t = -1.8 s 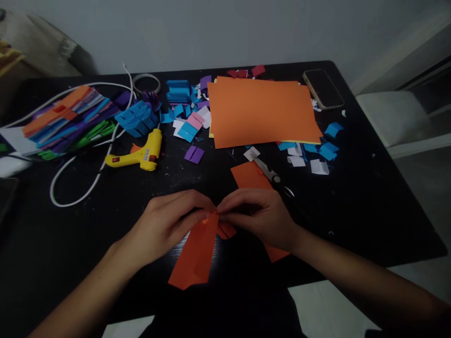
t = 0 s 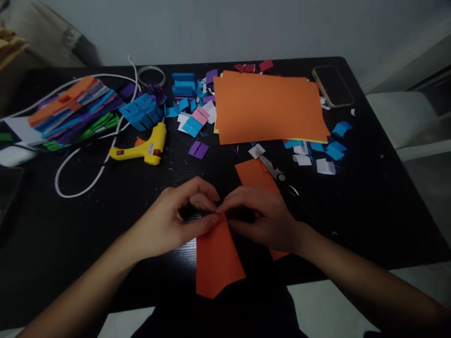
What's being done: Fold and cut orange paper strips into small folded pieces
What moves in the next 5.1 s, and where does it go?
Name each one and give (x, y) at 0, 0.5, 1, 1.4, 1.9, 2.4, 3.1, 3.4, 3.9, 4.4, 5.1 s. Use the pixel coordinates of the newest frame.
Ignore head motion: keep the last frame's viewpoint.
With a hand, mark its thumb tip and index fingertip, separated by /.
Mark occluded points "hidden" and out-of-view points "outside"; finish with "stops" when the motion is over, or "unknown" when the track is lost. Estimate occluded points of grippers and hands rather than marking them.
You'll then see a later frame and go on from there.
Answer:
creased orange paper strip: (217, 255) (215, 255) (216, 247) (213, 254) (216, 258) (213, 268) (213, 264) (213, 265) (212, 266) (210, 256) (211, 256)
left hand: (218, 216)/(218, 206) (214, 215)/(215, 210) (215, 213)/(215, 210) (216, 217)/(215, 223) (216, 219)/(215, 225) (216, 224)/(215, 230) (218, 225)/(216, 231) (219, 224)/(217, 230) (216, 226)/(219, 230) (213, 223)/(216, 228) (216, 216)/(220, 221)
right hand: (224, 222)/(217, 217) (224, 220)/(215, 218) (224, 219)/(217, 212) (224, 221)/(218, 216) (225, 223)/(218, 218) (223, 233)/(218, 227) (222, 233)/(221, 227) (224, 228)/(218, 226) (222, 227)/(215, 226) (222, 226)/(217, 223) (225, 220)/(213, 215)

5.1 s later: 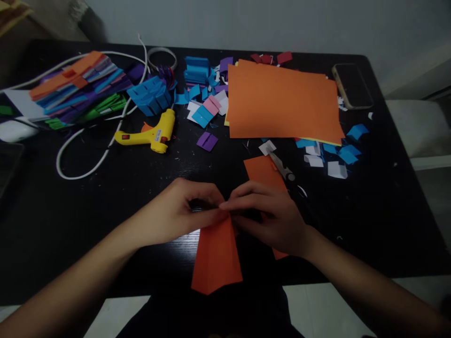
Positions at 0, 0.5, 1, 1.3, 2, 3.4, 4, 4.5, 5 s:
creased orange paper strip: (216, 251) (225, 238) (228, 232) (232, 232) (240, 219) (240, 192) (255, 205) (254, 199) (248, 217)
left hand: (223, 211)/(226, 216) (224, 196)/(226, 201) (222, 197)/(231, 198) (225, 194)/(233, 192) (220, 187)/(221, 186) (219, 182)/(218, 175) (224, 192)/(226, 189) (225, 192)/(227, 189) (221, 192)/(231, 192)
right hand: (232, 215)/(221, 209) (232, 210)/(231, 197) (232, 217)/(236, 197) (236, 203)/(235, 193) (243, 185)/(225, 183) unknown

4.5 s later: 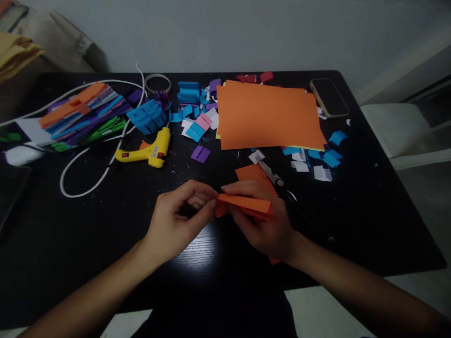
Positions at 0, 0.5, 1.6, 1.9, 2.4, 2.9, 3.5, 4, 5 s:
creased orange paper strip: (244, 206) (238, 223) (228, 228) (228, 230) (227, 226) (221, 220) (217, 217) (217, 217) (213, 224)
left hand: (218, 201)/(219, 198) (214, 201)/(222, 201) (215, 206)/(223, 205) (216, 206)/(219, 203) (220, 206)/(221, 199) (229, 209)/(218, 200) (222, 202)/(219, 200) stops
right hand: (230, 210)/(223, 193) (230, 224)/(225, 203) (224, 215)/(225, 202) (224, 210)/(225, 204) (227, 204)/(226, 199) (228, 199)/(227, 189) (230, 196)/(228, 190) (230, 198)/(230, 190) (227, 205)/(225, 195)

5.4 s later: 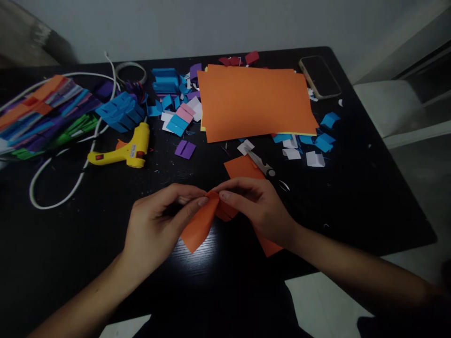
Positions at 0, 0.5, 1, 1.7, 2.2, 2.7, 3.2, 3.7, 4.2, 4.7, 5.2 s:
creased orange paper strip: (201, 221) (201, 223) (203, 222) (204, 222) (205, 222) (205, 222) (206, 226) (205, 229) (205, 229) (205, 230) (205, 236)
left hand: (204, 199)/(206, 199) (205, 200)/(208, 199) (207, 199)/(207, 196) (207, 200)/(210, 198) (207, 202)/(212, 201) (207, 202)/(213, 199) (209, 204)/(212, 201) (211, 205)/(210, 210) (209, 202)/(206, 211) (208, 203)/(205, 212) (210, 205)/(208, 216)
right hand: (218, 195)/(211, 192) (214, 200)/(212, 196) (215, 197)/(213, 196) (214, 194)/(213, 193) (215, 194)/(214, 194) (215, 194)/(214, 194) (214, 196)/(213, 197) (212, 199)/(212, 201) (215, 197)/(214, 201) (215, 199)/(217, 203) (213, 201)/(217, 205)

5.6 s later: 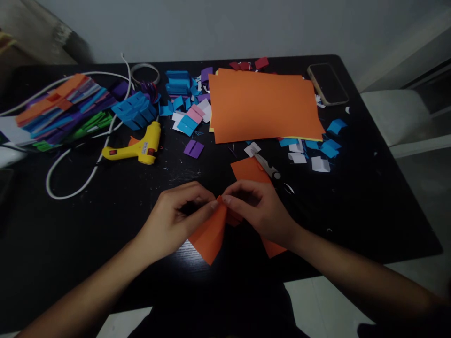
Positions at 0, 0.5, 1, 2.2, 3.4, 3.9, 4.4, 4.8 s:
creased orange paper strip: (211, 231) (210, 229) (211, 229) (211, 225) (213, 224) (223, 208) (227, 202) (217, 193)
left hand: (216, 202)/(214, 212) (216, 201)/(213, 211) (216, 201)/(212, 212) (215, 198)/(212, 208) (215, 197)/(212, 206) (211, 195)/(214, 181) (212, 194)/(210, 195) (206, 187)/(203, 188)
right hand: (221, 198)/(223, 202) (222, 198)/(223, 201) (223, 197)/(224, 201) (222, 195)/(223, 200) (223, 196)/(218, 192) (221, 194)/(220, 188) (219, 213)/(219, 189) (230, 205)/(219, 197)

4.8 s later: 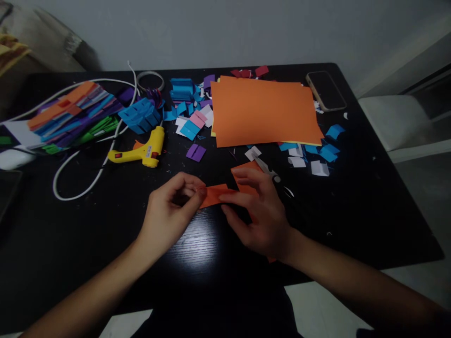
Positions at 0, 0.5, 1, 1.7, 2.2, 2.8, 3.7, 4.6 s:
creased orange paper strip: (218, 195) (223, 188) (223, 192) (228, 200) (227, 235) (227, 220) (220, 195) (219, 192)
left hand: (207, 190)/(205, 190) (211, 193)/(210, 186) (210, 188)/(207, 185) (212, 192)/(211, 183) (216, 204)/(207, 193) (202, 220)/(218, 209) (217, 209)/(215, 204) (221, 204)/(212, 197)
right hand: (231, 208)/(221, 199) (233, 195)/(225, 196) (226, 204)/(223, 207) (247, 191)/(242, 171) (227, 213)/(213, 204) (220, 218)/(225, 205) (218, 213)/(219, 199) (219, 208)/(224, 190)

